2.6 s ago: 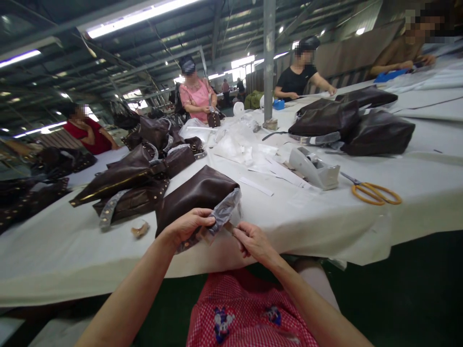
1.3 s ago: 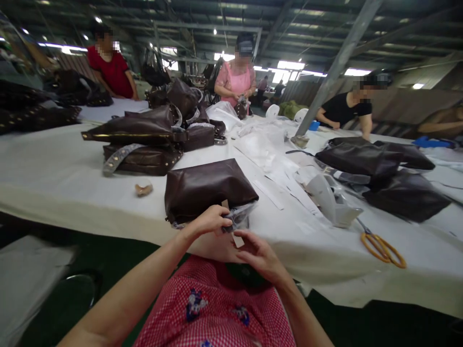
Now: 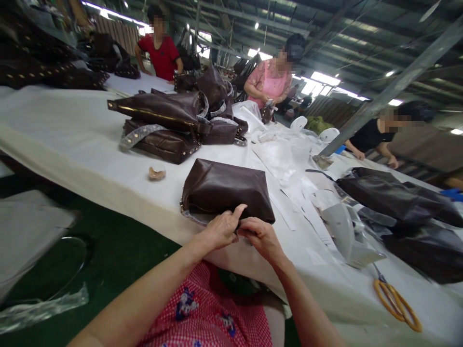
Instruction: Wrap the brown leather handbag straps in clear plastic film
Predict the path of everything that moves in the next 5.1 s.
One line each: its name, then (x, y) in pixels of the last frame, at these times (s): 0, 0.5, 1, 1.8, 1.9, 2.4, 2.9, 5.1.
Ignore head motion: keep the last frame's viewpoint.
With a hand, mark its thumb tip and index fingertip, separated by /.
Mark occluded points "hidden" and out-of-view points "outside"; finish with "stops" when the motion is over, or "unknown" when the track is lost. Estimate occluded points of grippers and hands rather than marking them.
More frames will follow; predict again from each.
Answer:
brown leather handbag: (227, 192) (227, 190) (226, 192) (229, 188) (228, 189) (229, 190) (231, 190) (243, 180)
small white paper strip: hidden hidden hidden (243, 224) (242, 226) (242, 228) (242, 233) (260, 211)
left hand: (236, 240)/(245, 208) (239, 232)/(239, 226) (235, 230)/(237, 229) (238, 228)/(236, 231) (239, 228)/(237, 230) (237, 228)/(237, 230) (237, 227)/(238, 230) (263, 213)/(256, 215)
right hand: (240, 231)/(237, 234) (243, 228)/(240, 230) (244, 228)/(240, 218) (247, 229)/(241, 232) (247, 228)/(241, 230) (247, 227)/(240, 228) (248, 230)/(242, 236) (365, 222)/(366, 225)

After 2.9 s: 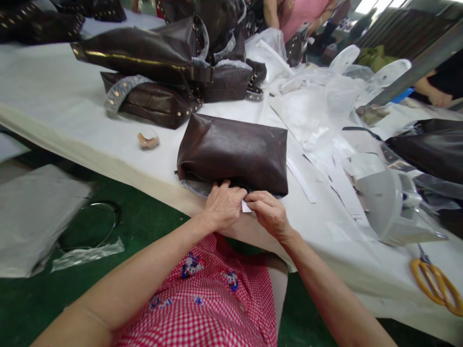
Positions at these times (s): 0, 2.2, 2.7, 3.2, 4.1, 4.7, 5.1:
brown leather handbag: (233, 156) (245, 141) (247, 137) (244, 127) (236, 131) (232, 130) (235, 126)
small white paper strip: (246, 206) (268, 183) (271, 176) (273, 167) (266, 174) (263, 174) (263, 168)
piece of clear tape: hidden hidden (424, 239) (380, 222) (271, 181) hidden hidden
left hand: (240, 200)/(241, 202) (273, 185)/(264, 188) (278, 180)/(267, 178) (268, 172)/(269, 170) (267, 180)/(269, 178) (270, 174)/(262, 173) (269, 168)/(259, 168)
right hand: (253, 203)/(245, 210) (423, 194)/(422, 196) (434, 235)/(434, 238) unknown

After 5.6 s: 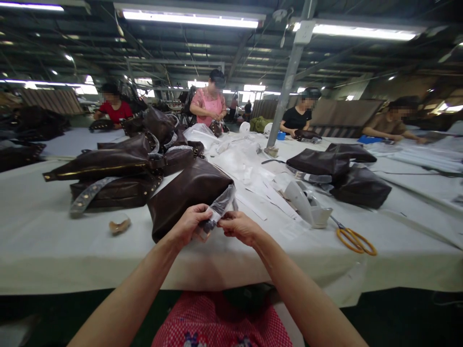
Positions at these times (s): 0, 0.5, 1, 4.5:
brown leather handbag: (190, 196) (192, 196) (196, 199) (447, 201)
small white paper strip: (213, 216) (216, 217) (221, 222) hidden
left hand: (216, 212)/(211, 215) (219, 213)/(213, 216) (225, 220)/(221, 221) (246, 245)/(249, 241)
right hand: (218, 224)/(220, 221) (218, 223)/(224, 220) (224, 227)/(224, 229) (402, 249)/(403, 243)

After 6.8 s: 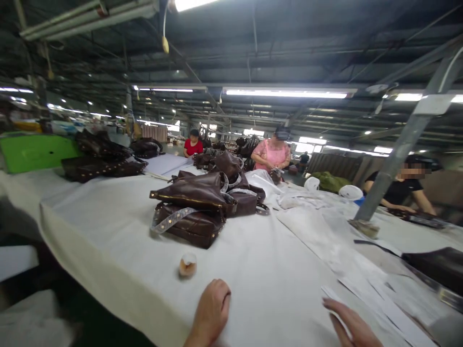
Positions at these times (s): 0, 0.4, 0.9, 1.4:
brown leather handbag with gold zipper: (192, 192) (196, 191) (238, 217) (274, 253)
left hand: (225, 297)/(231, 302) (222, 300)/(227, 299) (213, 294)/(214, 268) (224, 282)/(220, 256)

